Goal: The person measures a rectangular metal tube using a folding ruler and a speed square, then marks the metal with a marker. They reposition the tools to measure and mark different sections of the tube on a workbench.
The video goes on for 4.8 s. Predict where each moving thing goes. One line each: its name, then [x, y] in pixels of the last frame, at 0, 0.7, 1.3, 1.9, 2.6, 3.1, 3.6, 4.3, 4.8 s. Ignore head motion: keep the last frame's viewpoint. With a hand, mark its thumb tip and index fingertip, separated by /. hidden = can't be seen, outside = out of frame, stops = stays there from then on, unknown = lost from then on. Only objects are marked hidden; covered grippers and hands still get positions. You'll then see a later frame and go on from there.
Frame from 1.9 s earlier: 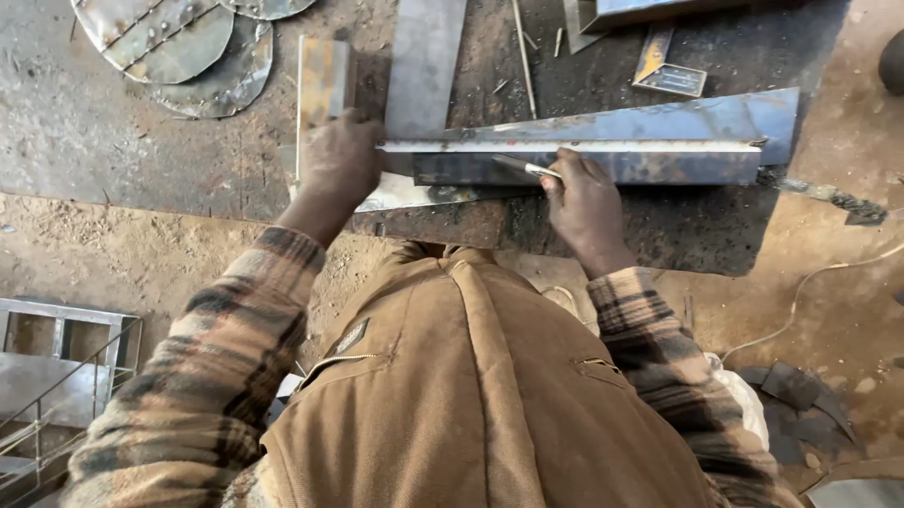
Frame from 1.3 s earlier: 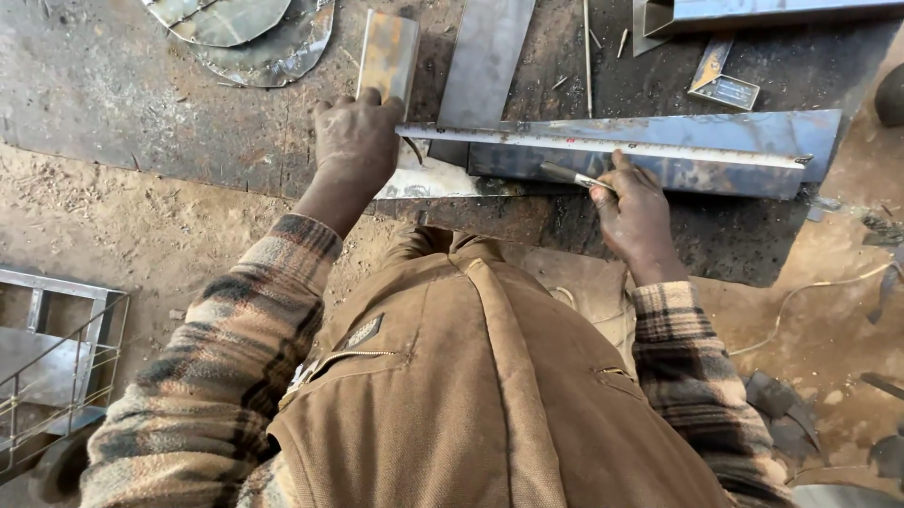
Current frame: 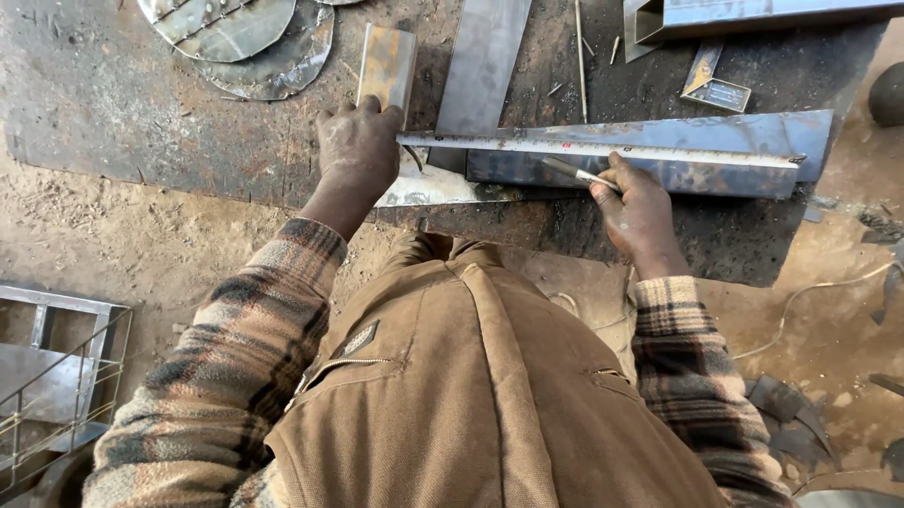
green tape measure with white blade: [572, 148] [575, 148] [576, 148] [576, 149] [581, 151] [582, 150] [580, 149] [586, 149] [626, 175]
marker pen: [581, 174] [551, 187] [550, 194] [554, 189] [564, 184] [565, 181] [566, 181] [562, 163] [390, 122]
left hand: [392, 147]/[392, 125] [392, 146]/[392, 124] [391, 143]/[395, 126] [393, 146]/[396, 124] [391, 144]/[397, 123] [388, 141]/[396, 124] [391, 143]/[394, 124] [393, 146]/[389, 128] [358, 195]/[378, 171]
right hand: [594, 187]/[596, 175] [558, 210]/[575, 199] [565, 210]/[569, 200] [564, 206]/[572, 196] [572, 206]/[579, 192] [571, 204]/[578, 191] [569, 206]/[580, 192] [552, 191]/[563, 179] [404, 100]/[374, 81]

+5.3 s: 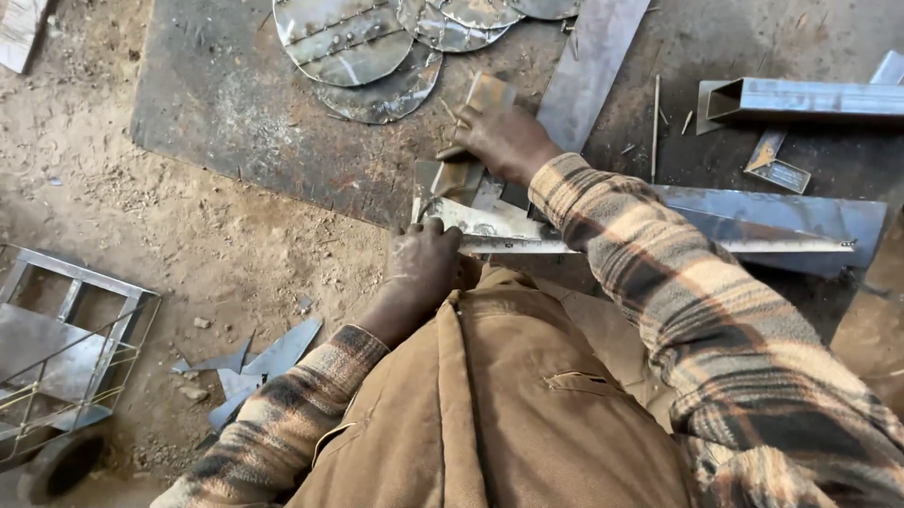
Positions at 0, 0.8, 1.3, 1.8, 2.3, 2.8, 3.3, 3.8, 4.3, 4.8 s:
green tape measure with white blade: [530, 246] [667, 256] [675, 257] [674, 257] [665, 255] [661, 252] [645, 251] [645, 249] [638, 244] [625, 209]
marker pen: [453, 152] [422, 179] [410, 160] [407, 167] [403, 172] [423, 184] [449, 187] [449, 191] [522, 166] [590, 267]
short rusty metal tube: [470, 138] [433, 175] [418, 157] [423, 159] [426, 160] [437, 158] [457, 173] [457, 177] [472, 192] [472, 192]
left hand: [457, 263]/[453, 245] [451, 279]/[452, 251] [448, 281]/[445, 266] [451, 278]/[446, 270] [449, 275]/[445, 268] [450, 278]/[445, 266] [449, 269]/[445, 258] [450, 268]/[446, 257] [448, 254]/[446, 243] [431, 187]/[433, 173]
right hand: [482, 146]/[463, 136] [439, 183]/[419, 153] [378, 186]/[431, 107] [390, 177]/[419, 110] [398, 188]/[406, 128] [456, 173]/[439, 124] [476, 174]/[463, 149] [472, 181]/[463, 152] [500, 183]/[522, 142] [573, 272]/[582, 263]

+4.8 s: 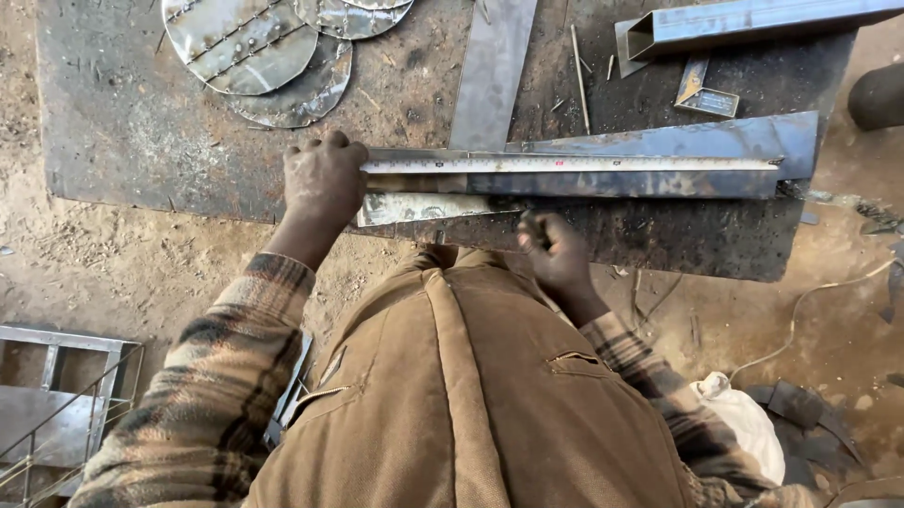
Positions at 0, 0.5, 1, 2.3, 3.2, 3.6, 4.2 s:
marker pen: [534, 229] [470, 173] [463, 163] [411, 168] [381, 180] [408, 192] [499, 225]
right hand: [519, 237]/[526, 226] [477, 187]/[479, 141] [470, 194]/[467, 152] [424, 183]/[426, 186] [376, 195]/[395, 194] [414, 206]/[417, 192] [500, 222]/[501, 224]

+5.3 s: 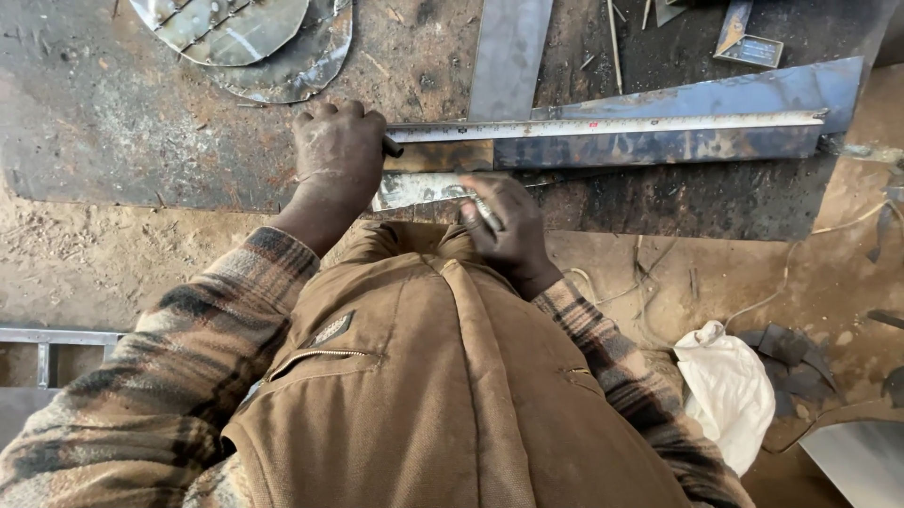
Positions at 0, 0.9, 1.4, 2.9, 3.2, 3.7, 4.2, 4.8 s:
green tape measure with white blade: [586, 127] [586, 126] [587, 126] [652, 82] [669, 44] [382, 63] [337, 51] [337, 51]
marker pen: [483, 209] [490, 176] [488, 175] [565, 226] [592, 247] [598, 273] [589, 228] [617, 246]
left hand: [377, 137]/[371, 136] [377, 135]/[372, 135] [375, 134]/[372, 135] [400, 114]/[399, 109] [414, 111]/[419, 70] [383, 78]/[393, 49] [483, 177]/[471, 170] [564, 205]/[558, 199]
right hand: [468, 206]/[462, 186] [477, 173]/[481, 155] [478, 171]/[480, 154] [554, 224]/[559, 211] [580, 243]/[586, 230] [594, 270]/[599, 261] [567, 229]/[580, 210] [603, 231]/[618, 228]

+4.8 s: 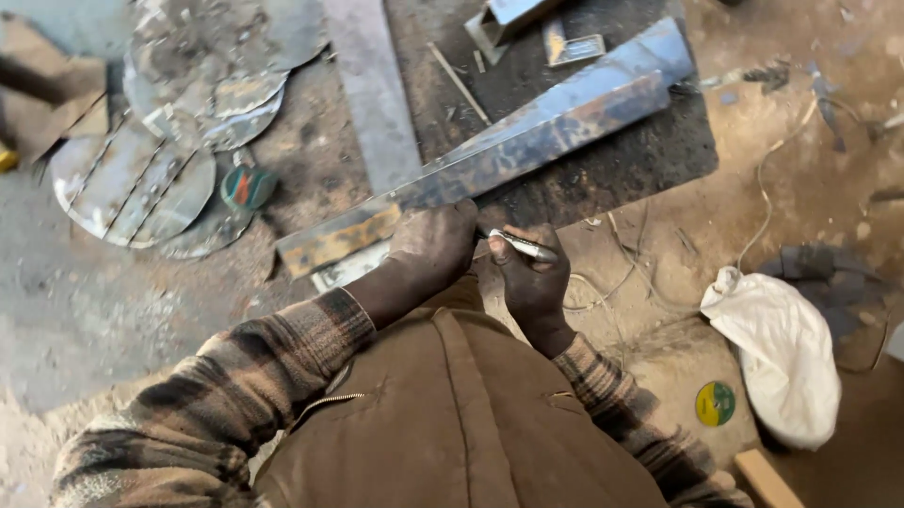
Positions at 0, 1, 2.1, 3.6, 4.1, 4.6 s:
marker pen: [520, 244] [656, 261] [392, 273] [416, 260] [430, 253] [443, 240]
small try square with yellow blade: [569, 47] [582, 86] [322, 234] [352, 226] [347, 216] [350, 210]
left hand: [465, 229]/[462, 227] [593, 110]/[617, 59] [358, 261]/[362, 250] [325, 235]/[323, 216] [312, 205]/[310, 203] [339, 219]/[316, 194]
right hand: [494, 237]/[509, 230] [657, 259]/[658, 260] [364, 291]/[363, 266] [423, 267]/[415, 247] [440, 262]/[433, 247] [448, 254]/[444, 234]

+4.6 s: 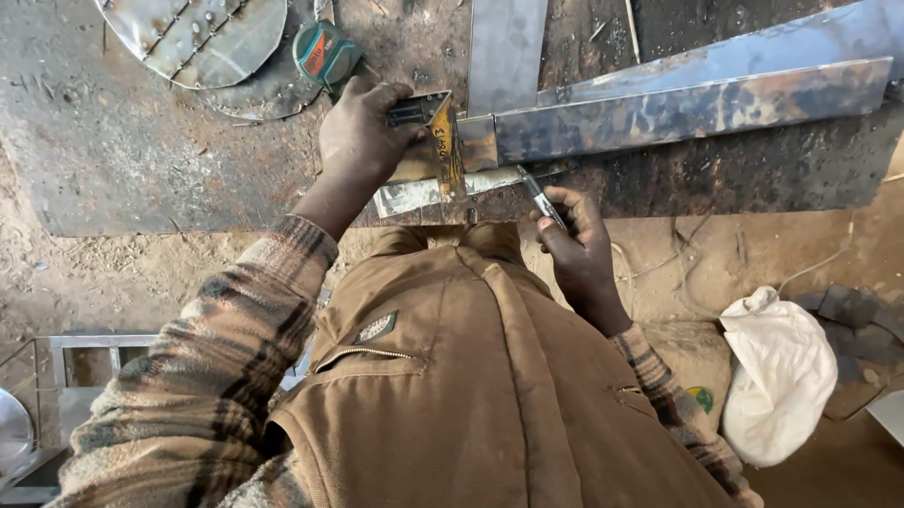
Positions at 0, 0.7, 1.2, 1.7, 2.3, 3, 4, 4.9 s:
marker pen: [544, 203] [535, 203] [534, 202] [490, 149] [495, 150] [479, 169] [489, 205] [475, 190]
right hand: [545, 223]/[546, 195] [537, 218]/[530, 195] [533, 220]/[529, 189] [487, 160]/[484, 138] [494, 162]/[488, 138] [473, 180]/[469, 154] [488, 209]/[481, 197] [488, 188]/[488, 184]

